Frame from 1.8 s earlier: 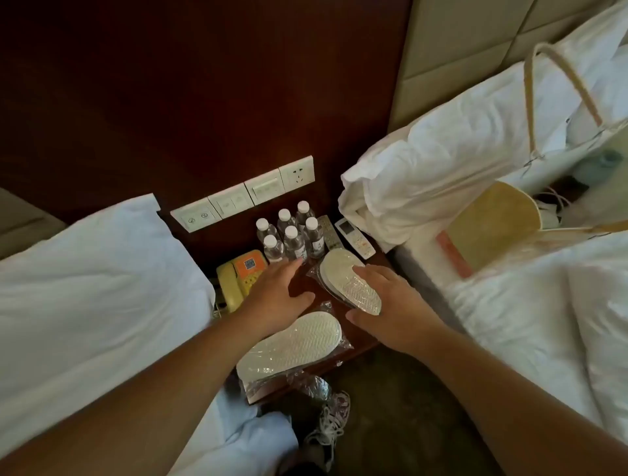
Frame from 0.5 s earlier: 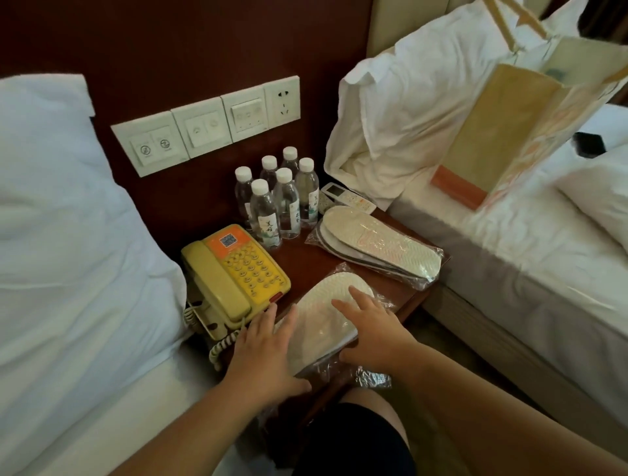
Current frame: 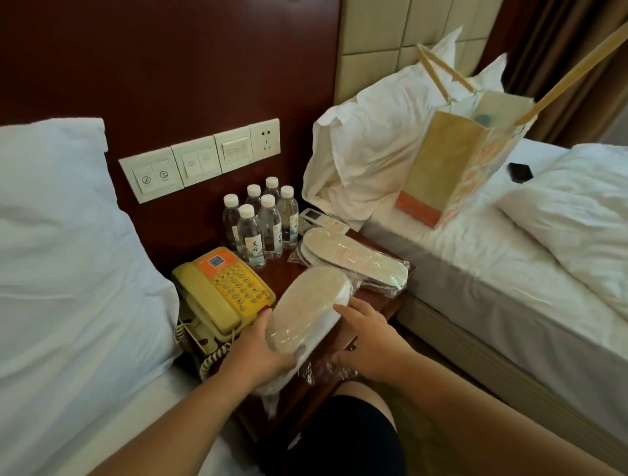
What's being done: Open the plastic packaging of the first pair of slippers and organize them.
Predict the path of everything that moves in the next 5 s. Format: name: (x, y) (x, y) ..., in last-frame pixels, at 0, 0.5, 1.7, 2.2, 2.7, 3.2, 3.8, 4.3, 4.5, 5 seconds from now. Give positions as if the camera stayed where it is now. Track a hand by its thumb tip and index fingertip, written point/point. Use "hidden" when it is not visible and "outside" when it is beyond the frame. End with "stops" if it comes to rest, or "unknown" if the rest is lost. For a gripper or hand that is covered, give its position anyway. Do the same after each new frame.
white slipper with white trim: (302, 316) (327, 250) (330, 188) (339, 162) (319, 176) (305, 173) (271, 147) (269, 146) (281, 151) (334, 209)
white slipper with white trim: (322, 329) (303, 256) (292, 190) (296, 170) hidden hidden hidden hidden hidden hidden
clear plastic wrapper: (302, 326) (315, 261) (320, 208) (321, 182) (315, 189) (300, 177) (275, 154) (265, 147) (258, 135) (267, 154)
left hand: (306, 356)/(269, 307) (323, 278)/(339, 280) (330, 192)/(368, 201) (327, 213)/(373, 193) (316, 175)/(319, 174) (323, 182)/(330, 177) (292, 164)/(308, 155) (301, 174)/(304, 164) (304, 176)/(306, 165) (288, 154)/(300, 161)
right hand: (333, 358)/(333, 300) (319, 302)/(341, 252) (351, 296)/(378, 254) (362, 266)/(367, 246) (389, 266)/(404, 242) (379, 261)/(377, 244) (390, 288)/(408, 257) (399, 243)/(413, 212) (385, 238)/(384, 226) (407, 258)/(390, 243)

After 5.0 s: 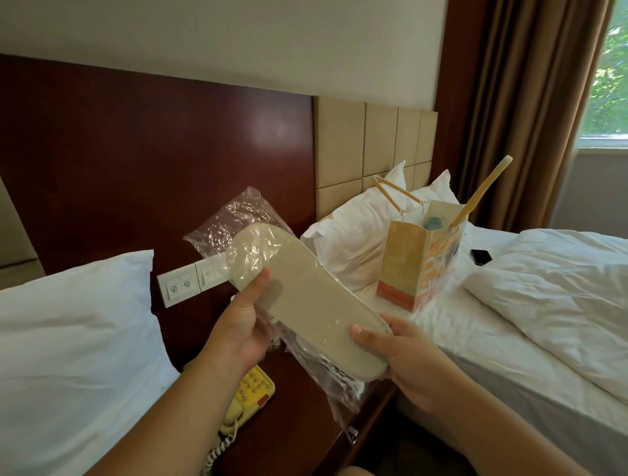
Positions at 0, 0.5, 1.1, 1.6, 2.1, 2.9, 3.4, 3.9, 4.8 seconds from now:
white slipper with white trim: (308, 301) (321, 333) (334, 340) (332, 345) (337, 348) (371, 343) (372, 356) (347, 368) (305, 347)
clear plastic wrapper: (265, 270) (246, 258) (259, 262) (247, 259) (240, 243) (219, 268) (262, 372) (277, 429) (330, 389)
left hand: (277, 272)/(286, 272) (256, 266)/(252, 262) (297, 297)/(297, 294) (302, 309)/(299, 307) (289, 291)/(289, 296) (246, 316)/(240, 306) (253, 396)/(256, 383) (261, 435)/(244, 418) (297, 365)/(288, 343)
right hand: (350, 328)/(344, 321) (354, 363)/(354, 349) (346, 359)/(351, 343) (347, 361)/(350, 345) (345, 364)/(349, 348) (383, 369)/(382, 353) (383, 371)/(383, 360) (354, 379)/(358, 370) (298, 394)/(309, 355)

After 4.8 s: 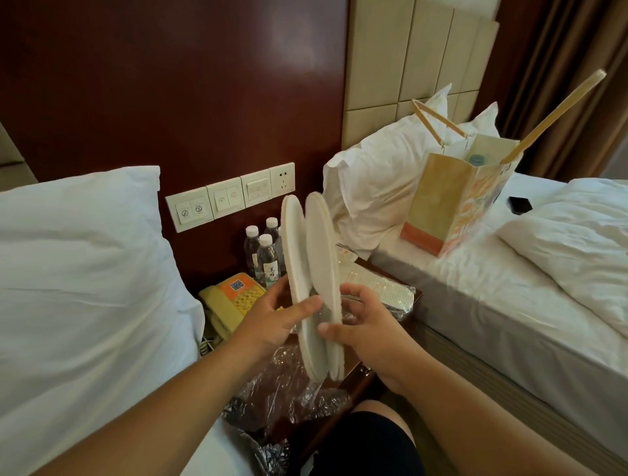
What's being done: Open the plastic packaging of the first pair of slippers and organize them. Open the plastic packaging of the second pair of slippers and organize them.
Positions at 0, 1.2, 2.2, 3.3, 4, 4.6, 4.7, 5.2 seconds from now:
white slipper with white trim: (325, 283) (318, 346) (322, 325) stops
white slipper with white trim: hidden (317, 310) (333, 335) stops
white slipper with dark trim: (376, 286) (376, 286) (376, 262) (384, 168) (300, 154) (280, 147) (274, 149) (282, 144)
white slipper with dark trim: (341, 290) (341, 290) (358, 270) (353, 188) (269, 202) (251, 202) (246, 204) (257, 198)
clear plastic wrapper: (378, 290) (378, 290) (378, 260) (389, 167) (308, 153) (291, 154) (288, 159) (303, 155)
left hand: (321, 299)/(310, 276) (295, 346)/(281, 306) (390, 286)/(385, 302) (394, 216)/(384, 203) (375, 194)/(377, 200) (365, 190)/(356, 193) (362, 193)/(352, 197) (351, 195)/(345, 191)
right hand: (320, 329)/(334, 290) (324, 342)/(332, 322) (390, 306)/(386, 283) (429, 220)/(435, 206) (394, 258)/(382, 217) (422, 200)/(442, 179) (429, 211)/(456, 189) (444, 174)/(440, 176)

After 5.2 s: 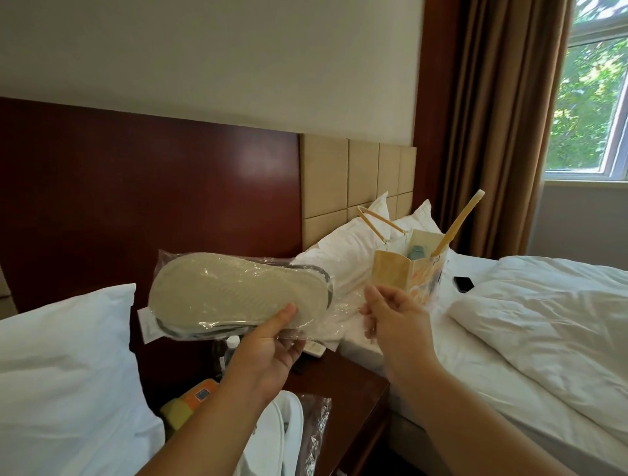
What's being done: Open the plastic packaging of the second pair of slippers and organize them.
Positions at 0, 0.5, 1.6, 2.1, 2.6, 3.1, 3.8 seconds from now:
white slipper with dark trim: (238, 292) (249, 293) (281, 289) (294, 297) (314, 305) (324, 320) (341, 332)
white slipper with dark trim: (221, 329) (231, 330) (254, 310) (272, 324) (290, 331) (298, 344) (308, 348)
clear plastic wrapper: (253, 298) (270, 303) (281, 297) (276, 294) (271, 280) (270, 278) (247, 270)
left hand: (298, 310)/(296, 303) (307, 321)/(310, 315) (304, 307)/(303, 304) (270, 290)/(261, 283) (268, 277)/(271, 274) (262, 283)/(269, 272) (281, 293)/(276, 291)
right hand: (366, 287)/(365, 288) (391, 261)/(378, 283) (345, 317)/(353, 297) (348, 335)/(354, 315) (354, 345)/(352, 323) (352, 356)/(355, 337) (367, 372)/(362, 337)

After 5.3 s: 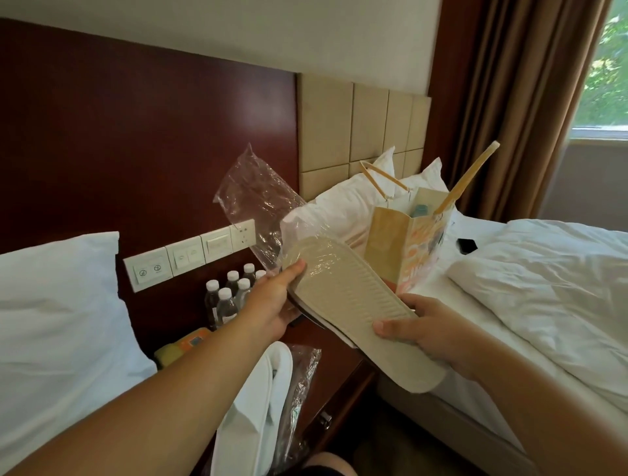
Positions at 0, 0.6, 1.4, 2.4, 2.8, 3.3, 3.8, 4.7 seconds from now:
white slipper with dark trim: (361, 312) (419, 310) (391, 316) (351, 291) (375, 293) (386, 306) (397, 272) (389, 275)
white slipper with dark trim: (329, 327) (394, 312) (369, 315) (323, 295) (301, 291) (336, 307) (339, 294) (340, 313)
clear plastic wrapper: (273, 218) (311, 287) (327, 339) (318, 398) stops
left hand: (308, 262)/(302, 266) (314, 319)/(304, 309) (314, 325)/(289, 310) (334, 326)/(331, 293) (293, 310)/(291, 275) (318, 291)/(312, 266) (316, 297)/(300, 251) (327, 293)/(304, 260)
right hand: (373, 327)/(372, 307) (426, 316)/(431, 312) (396, 321)/(399, 318) (341, 345)/(346, 278) (372, 311)/(412, 256) (324, 337)/(354, 314) (383, 295)/(383, 305) (353, 313)/(381, 319)

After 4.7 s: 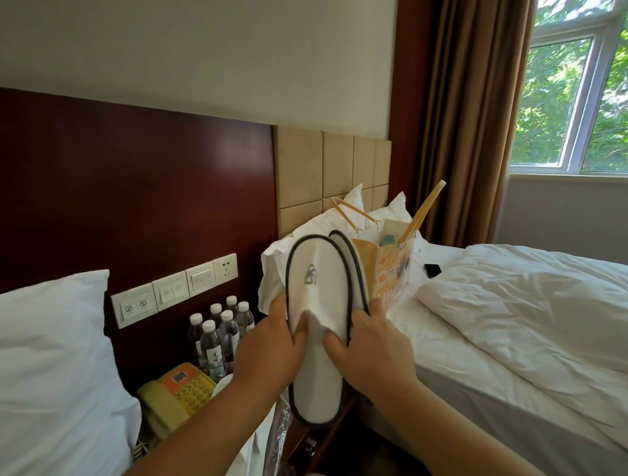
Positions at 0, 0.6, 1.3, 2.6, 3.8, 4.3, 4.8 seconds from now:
white slipper with dark trim: (356, 294) (368, 306) (351, 285) (335, 310) (327, 316) (313, 310) (329, 323)
white slipper with dark trim: (318, 329) (326, 329) (312, 302) (264, 305) (256, 303) (261, 323) (282, 388)
left hand: (306, 312)/(286, 286) (297, 315)/(282, 327) (335, 330)/(347, 314) (340, 319)/(298, 317) (306, 310)/(287, 295) (295, 296)/(283, 283) (303, 314)/(314, 313)
right hand: (329, 327)/(352, 333) (365, 312)/(360, 325) (348, 312)/(344, 324) (336, 330)/(347, 323) (361, 307)/(351, 290) (338, 304)/(332, 278) (337, 297)/(321, 300)

